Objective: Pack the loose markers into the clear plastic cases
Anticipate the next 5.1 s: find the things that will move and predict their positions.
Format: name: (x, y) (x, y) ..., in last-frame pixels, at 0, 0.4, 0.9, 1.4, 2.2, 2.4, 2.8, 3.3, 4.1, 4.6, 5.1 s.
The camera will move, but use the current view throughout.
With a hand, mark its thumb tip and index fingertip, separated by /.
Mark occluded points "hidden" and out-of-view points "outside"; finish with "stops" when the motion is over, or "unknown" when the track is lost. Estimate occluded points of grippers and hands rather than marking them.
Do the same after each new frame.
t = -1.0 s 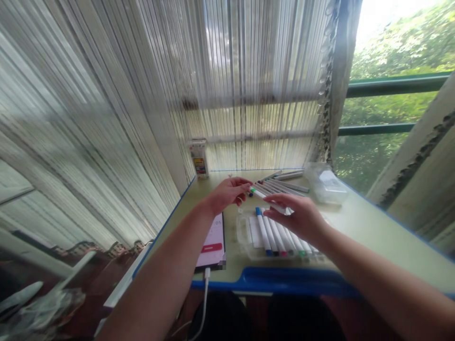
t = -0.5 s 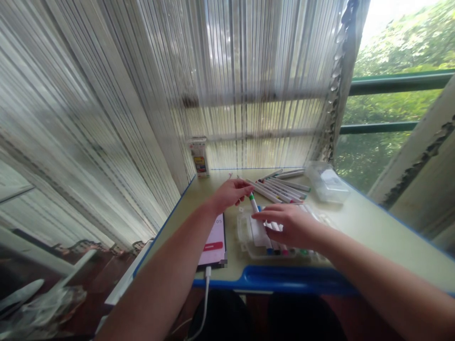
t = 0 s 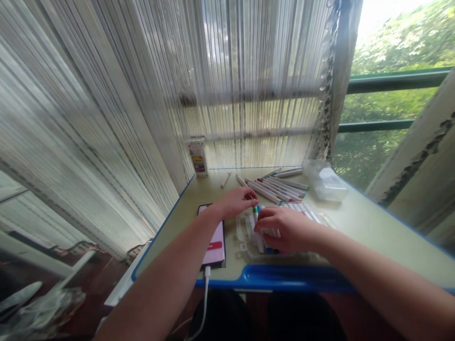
white marker with purple band: (227, 180) (227, 180) (227, 180) (227, 180) (227, 180) (227, 180) (227, 180) (225, 178) (235, 186) (265, 198) (269, 197)
left hand: (259, 203)/(258, 203) (258, 206)/(256, 206) (250, 208)/(255, 210) (257, 211)/(253, 209) (254, 207)/(253, 207) (239, 191)/(239, 192) (220, 189)/(223, 182) (220, 191)/(223, 193) (225, 183)/(233, 183) (248, 204)/(259, 193) (251, 203)/(258, 199)
right hand: (266, 238)/(255, 235) (266, 240)/(254, 237) (265, 240)/(254, 237) (260, 242)/(255, 240) (263, 222)/(258, 226) (263, 225)/(258, 226) (245, 188)/(236, 186) (228, 188)/(220, 185) (248, 192)/(237, 193) (269, 209)/(267, 208) (271, 201)/(271, 198)

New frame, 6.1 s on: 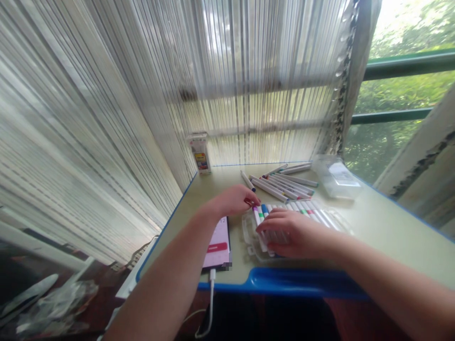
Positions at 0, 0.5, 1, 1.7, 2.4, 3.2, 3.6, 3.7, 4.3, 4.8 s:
white marker with green band: (264, 228) (264, 228) (264, 228) (264, 228) (264, 228) (264, 228) (255, 216) (256, 212) hidden hidden
white marker with purple band: (260, 229) (260, 232) (260, 231) (260, 232) (258, 231) (258, 231) (245, 214) (245, 210) hidden hidden
flat clear hinged marker case: (296, 230) (296, 230) (296, 230) (296, 230) (296, 230) (279, 224) (280, 223) (281, 221) (288, 211) (287, 210)
left hand: (247, 207)/(263, 209) (247, 209)/(262, 214) (253, 208)/(262, 204) (250, 210)/(257, 214) (251, 209)/(255, 210) (240, 198)/(244, 196) (242, 189)/(244, 186) (243, 187)/(244, 183) (253, 182)/(255, 175) (263, 186)/(263, 178)
right hand: (270, 246)/(256, 235) (266, 242)/(255, 239) (267, 240)/(256, 237) (264, 239)/(257, 239) (276, 211)/(268, 211) (303, 199)/(308, 198) (306, 202)/(313, 206) (306, 199)/(313, 205) (307, 181)/(301, 180) (302, 179)/(297, 177)

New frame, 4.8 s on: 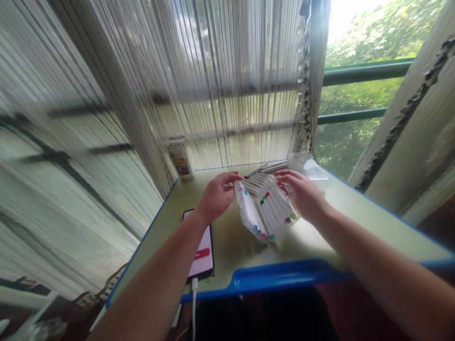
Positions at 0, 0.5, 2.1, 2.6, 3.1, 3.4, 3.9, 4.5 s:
flat clear hinged marker case: (264, 209) (262, 206) (261, 193) (254, 197) (253, 200) (261, 191) stops
left hand: (242, 188)/(242, 180) (245, 187)/(237, 181) (271, 223)/(266, 178) (248, 214)/(263, 185) (257, 209)/(251, 191) (264, 201)/(258, 180) (264, 200)/(259, 181) (263, 201)/(255, 185)

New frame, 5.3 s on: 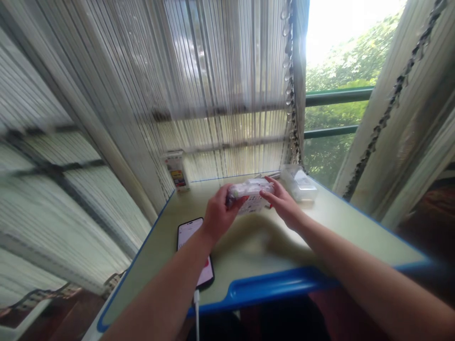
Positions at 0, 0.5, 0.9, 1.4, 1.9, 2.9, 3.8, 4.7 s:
flat clear hinged marker case: (250, 194) (247, 192) (252, 201) (252, 202) (253, 202) (256, 203) (305, 206) (346, 217)
left hand: (244, 199)/(237, 189) (237, 197)/(229, 180) (247, 207)/(251, 190) (254, 210)/(245, 198) (255, 211)/(246, 200) (257, 213)/(253, 199) (296, 214)/(289, 199) (340, 231)/(342, 222)
right hand: (260, 190)/(263, 177) (258, 200)/(260, 183) (254, 206)/(251, 194) (255, 208)/(253, 196) (260, 207)/(257, 204) (260, 206)/(257, 195) (322, 212)/(322, 196) (389, 234)/(374, 229)

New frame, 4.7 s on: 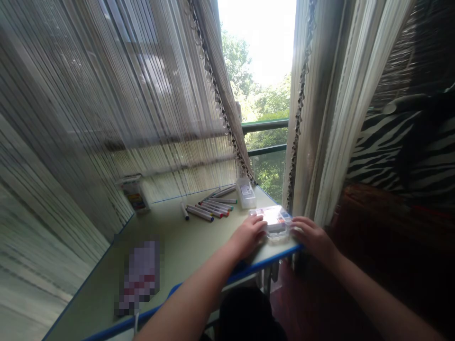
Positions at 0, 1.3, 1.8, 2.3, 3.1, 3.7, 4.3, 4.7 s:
flat clear hinged marker case: (271, 221) hidden (237, 250) (153, 230) (145, 229) (143, 229) (143, 226) (141, 226)
left hand: (266, 233)/(269, 225) (216, 243)/(222, 238) (223, 238)/(216, 230) (145, 224)/(147, 220) (137, 230)/(137, 225) (135, 238)/(137, 222) (127, 238)/(136, 230) (126, 240)/(135, 229)

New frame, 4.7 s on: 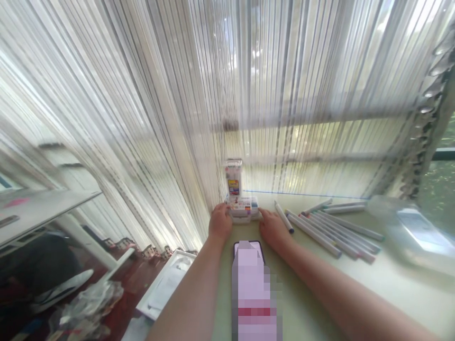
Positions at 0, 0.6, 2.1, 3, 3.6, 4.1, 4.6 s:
flat clear hinged marker case: (242, 209) (246, 209) (260, 214) stops
tall clear plastic case with lid: (414, 234) (414, 234) (340, 204) (362, 215) (394, 226) (395, 231) (394, 236)
left hand: (224, 215)/(231, 206) (229, 212)/(236, 199) (365, 223)/(332, 203) (360, 233)/(338, 201) (443, 275)/(384, 229) outside/(388, 242) (454, 273)/(398, 224)
right hand: (265, 222)/(257, 209) (279, 235)/(268, 226) (349, 226)/(370, 197) (396, 230)/(395, 204) (396, 219)/(403, 200) (384, 217)/(390, 200) (379, 219)/(388, 201)

